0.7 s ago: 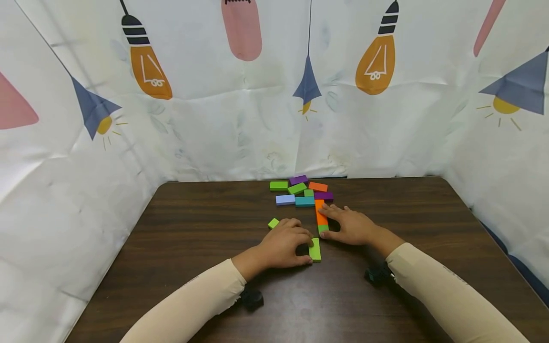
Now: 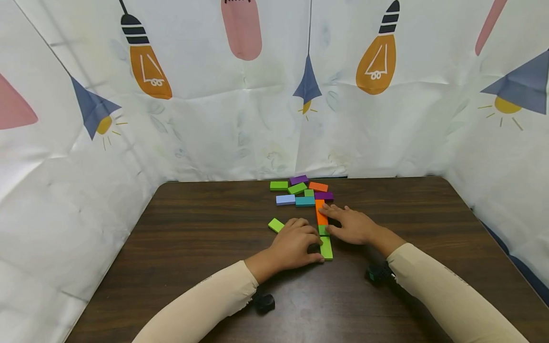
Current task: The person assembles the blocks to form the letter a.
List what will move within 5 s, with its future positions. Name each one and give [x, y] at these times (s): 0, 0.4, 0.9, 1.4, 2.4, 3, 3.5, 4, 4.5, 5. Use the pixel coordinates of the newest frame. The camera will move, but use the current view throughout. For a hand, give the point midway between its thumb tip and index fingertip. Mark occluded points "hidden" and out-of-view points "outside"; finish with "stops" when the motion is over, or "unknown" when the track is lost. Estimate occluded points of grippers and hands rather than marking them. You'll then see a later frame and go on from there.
lime green rectangular block: [278, 227] [278, 227] [278, 227] [282, 229] [295, 232] [307, 231] stops
left hand: [316, 254] [317, 253] [311, 249] [280, 235] [283, 235] [296, 235] [297, 235] [293, 221] [271, 195] [265, 194]

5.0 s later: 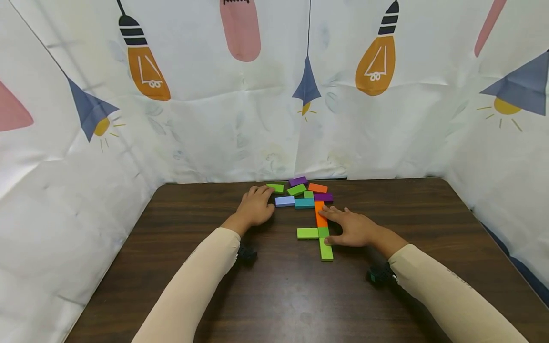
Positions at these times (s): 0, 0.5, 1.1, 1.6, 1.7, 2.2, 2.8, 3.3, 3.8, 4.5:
green rectangular block: [275, 188] [263, 194] [259, 204] [272, 221] [275, 224] [282, 233] stops
left hand: [264, 196] [252, 197] [248, 206] [261, 224] [264, 228] [271, 237] [275, 238] [276, 238] [279, 215] [285, 199]

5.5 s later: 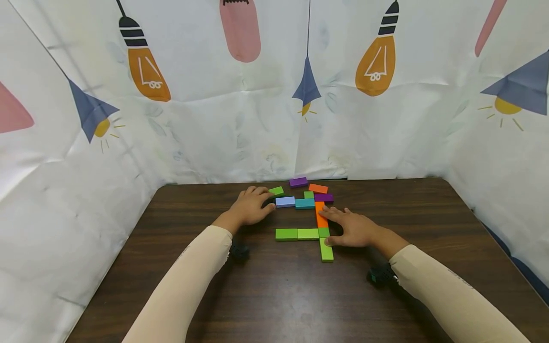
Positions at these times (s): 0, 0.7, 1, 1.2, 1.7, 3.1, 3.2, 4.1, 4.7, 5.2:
green rectangular block: [275, 191] [262, 201] [259, 206] [259, 207] [260, 215] [271, 245] stops
left hand: [266, 200] [251, 208] [248, 211] [248, 210] [251, 218] [261, 250] [261, 250] [263, 232] [274, 210] [275, 207]

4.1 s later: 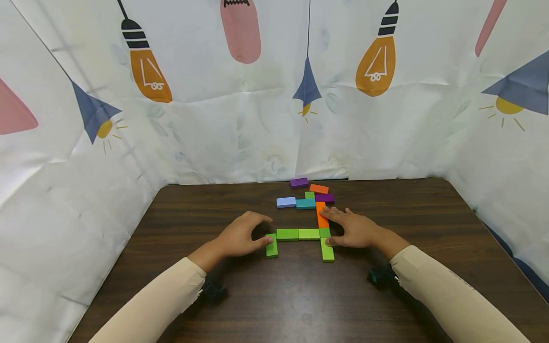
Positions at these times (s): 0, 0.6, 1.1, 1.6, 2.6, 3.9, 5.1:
violet rectangular block: [299, 182] [299, 182] [299, 182] [299, 182] [294, 184] [257, 200] [275, 241]
left hand: [264, 232] [275, 210] [276, 207] [284, 200] [288, 193] [247, 205] [266, 249]

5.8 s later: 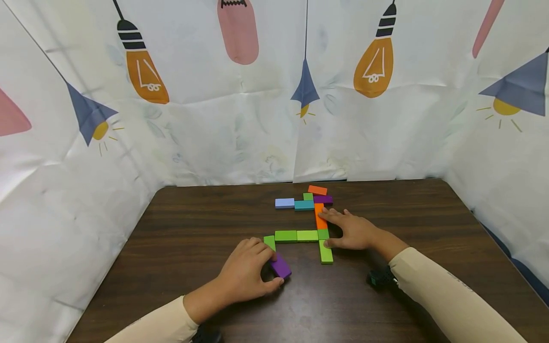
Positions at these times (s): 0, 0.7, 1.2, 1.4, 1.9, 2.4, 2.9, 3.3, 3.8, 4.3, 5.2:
dark purple rectangular block: [323, 199] [323, 199] [323, 199] [323, 199] [323, 199] [323, 199] [325, 199] [348, 204] [356, 213] [340, 228] [315, 256]

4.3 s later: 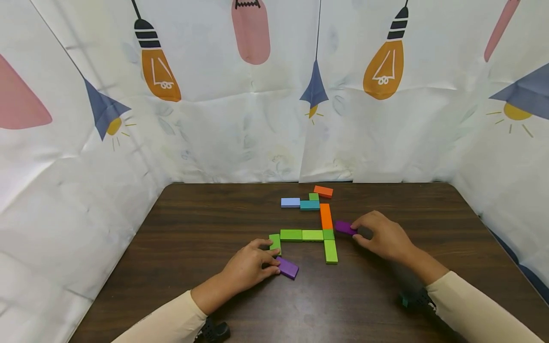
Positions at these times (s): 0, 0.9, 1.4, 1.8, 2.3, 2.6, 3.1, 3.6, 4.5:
dark purple rectangular block: [346, 229] [320, 255] [313, 267] stops
right hand: [347, 236] [322, 262] [316, 273] [314, 277] [314, 277] [313, 277] [314, 278] [313, 262] [317, 198]

